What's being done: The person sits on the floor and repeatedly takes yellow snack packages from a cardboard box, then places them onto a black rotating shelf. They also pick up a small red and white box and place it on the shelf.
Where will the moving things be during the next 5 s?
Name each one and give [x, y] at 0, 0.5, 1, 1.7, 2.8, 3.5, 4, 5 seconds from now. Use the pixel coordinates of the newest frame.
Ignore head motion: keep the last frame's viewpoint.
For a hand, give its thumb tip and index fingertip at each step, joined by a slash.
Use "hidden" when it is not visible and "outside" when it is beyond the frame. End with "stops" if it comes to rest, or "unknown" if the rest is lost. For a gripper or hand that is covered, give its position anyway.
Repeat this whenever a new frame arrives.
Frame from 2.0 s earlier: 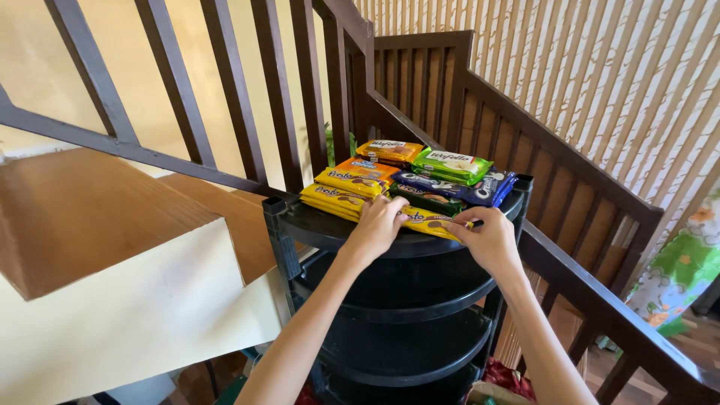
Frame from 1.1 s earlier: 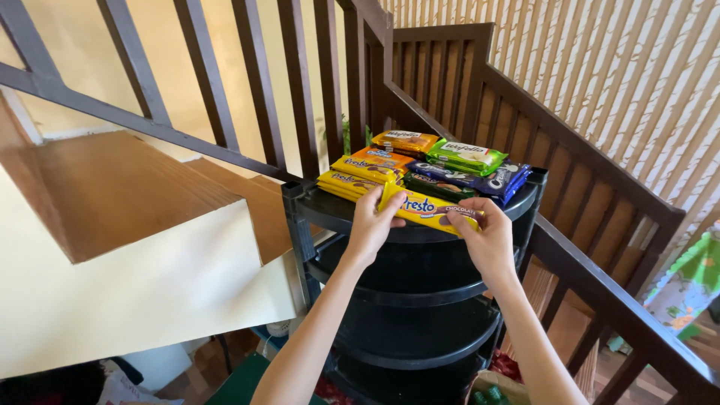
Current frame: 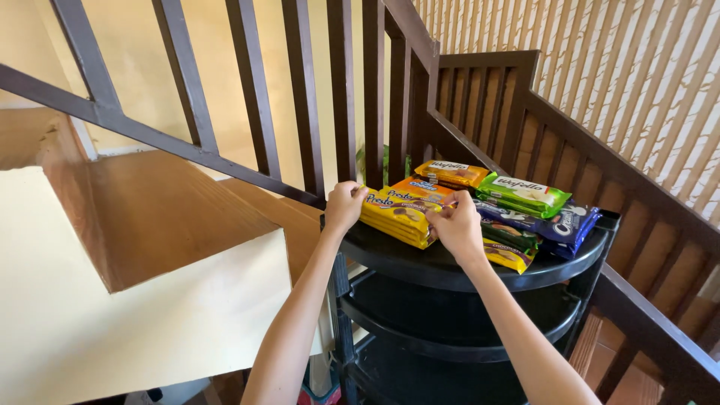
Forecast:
yellow Presto cookie pack: [499, 254] [499, 254] [499, 254] [477, 241] [472, 257] [440, 272] [420, 218] [411, 201]
left hand: [367, 188]/[362, 191] [369, 195]/[364, 195] [416, 203]/[414, 206] [462, 238]/[456, 233] [486, 270]/[470, 242] [415, 260]/[411, 250] [387, 203]/[391, 202] [394, 186]/[380, 186]
right hand: [428, 212]/[445, 204] [427, 218]/[441, 211] [459, 222]/[472, 230] [498, 240]/[512, 234] [478, 278]/[489, 266] [460, 280]/[457, 280] [449, 223]/[445, 218] [426, 206]/[448, 204]

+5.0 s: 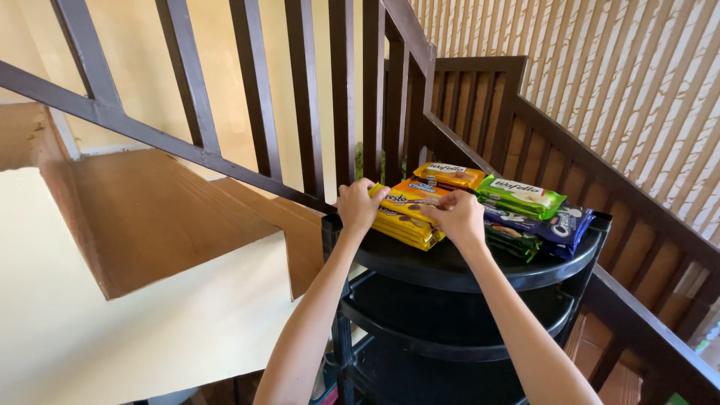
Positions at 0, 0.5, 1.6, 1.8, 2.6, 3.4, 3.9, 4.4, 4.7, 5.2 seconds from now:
left hand: [389, 188]/[375, 189] [376, 177]/[373, 198] [377, 227]/[373, 224] [368, 300]/[369, 300] outside outside outside outside outside outside
right hand: [422, 208]/[443, 206] [433, 203]/[437, 199] [397, 263]/[399, 255] [366, 327]/[366, 319] outside outside outside outside outside outside

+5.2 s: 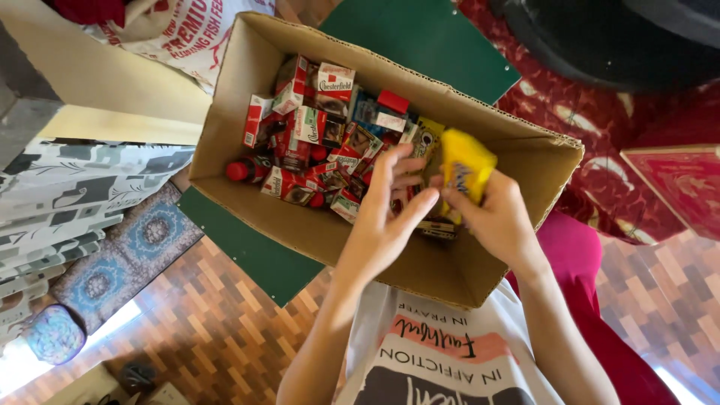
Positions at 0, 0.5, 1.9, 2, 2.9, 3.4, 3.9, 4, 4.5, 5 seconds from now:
yellow Presto cookie pack: [464, 174] [477, 203] [479, 375] [498, 373] outside outside outside outside outside outside
left hand: [435, 194]/[411, 148] [434, 222]/[429, 211] [460, 287]/[443, 291] [456, 276]/[443, 283] [526, 276]/[528, 265] [594, 282]/[590, 286] [700, 349]/[679, 352] [708, 357]/[688, 356] outside outside/[719, 355]
right hand: [448, 192]/[450, 165] [446, 212]/[444, 190] [461, 272]/[450, 261] [458, 285]/[451, 265] [624, 323]/[620, 300] outside outside outside outside outside

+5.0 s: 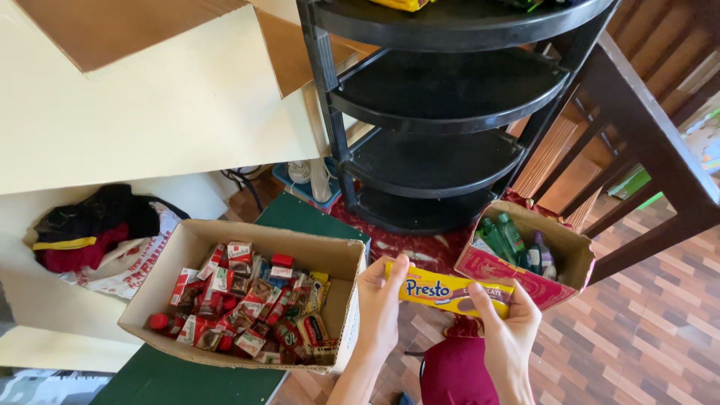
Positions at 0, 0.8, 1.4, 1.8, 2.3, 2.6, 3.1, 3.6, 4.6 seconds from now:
yellow Presto cookie pack: [449, 292] [432, 248] [399, 43] [381, 29] [378, 33] [378, 38] [378, 38] [380, 39] [375, 25]
left hand: [403, 261]/[410, 274] [378, 222]/[394, 225] [335, 8]/[337, 23] [336, 2]/[334, 9] [344, 12]/[337, 20] [341, 13]/[341, 18] [344, 13]/[341, 20] [350, 14]/[347, 20] outside
right hand: [474, 287]/[478, 280] [486, 244]/[469, 243] [456, 38]/[459, 49] [428, 12]/[429, 23] [418, 8]/[434, 8] [420, 14]/[419, 29] [422, 19]/[417, 34] [423, 22]/[419, 34] [379, 28]/outside

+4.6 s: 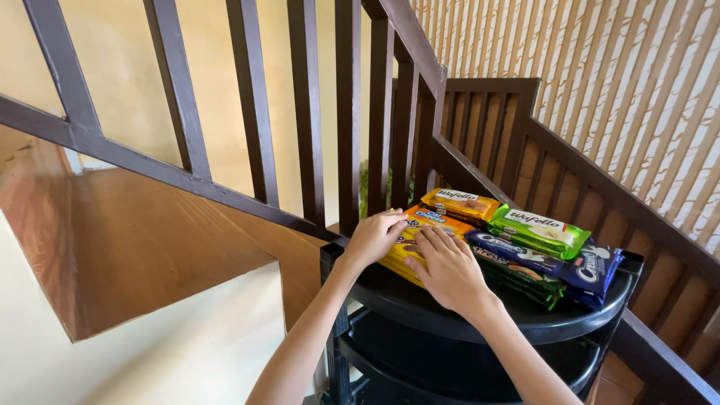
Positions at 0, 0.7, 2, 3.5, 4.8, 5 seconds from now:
left hand: [405, 222]/[406, 215] [406, 229]/[406, 224] outside outside outside outside
right hand: [409, 259]/[421, 231] [411, 267]/[422, 240] outside outside outside outside

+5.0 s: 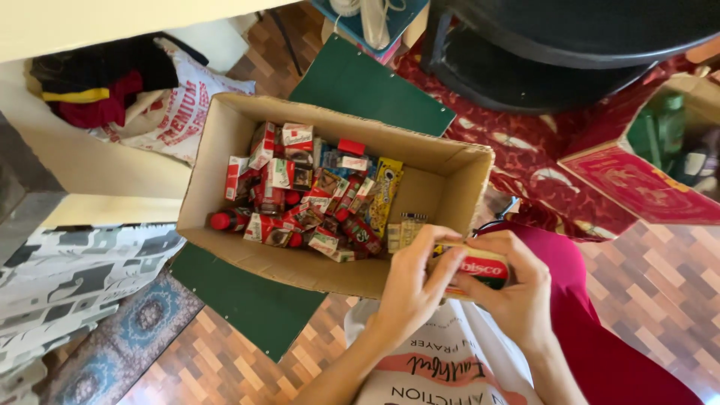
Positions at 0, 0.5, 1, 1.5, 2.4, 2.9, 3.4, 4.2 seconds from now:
Rebisco crackers pack: [472, 270] [495, 284] [525, 314] [525, 305] [557, 285] [520, 260] [517, 266] [537, 276]
left hand: [460, 249]/[456, 237] [488, 254]/[487, 251] [567, 317]/[536, 290] [538, 274]/[516, 267] [558, 287]/[541, 277] [510, 256]/[503, 254] [507, 257]/[499, 256] [522, 251]/[512, 242]
right hand: [453, 279]/[471, 243] [510, 271]/[500, 254] [515, 330]/[524, 304] [531, 316]/[528, 298] [553, 307]/[575, 259] outside outside [532, 283]/[554, 251]

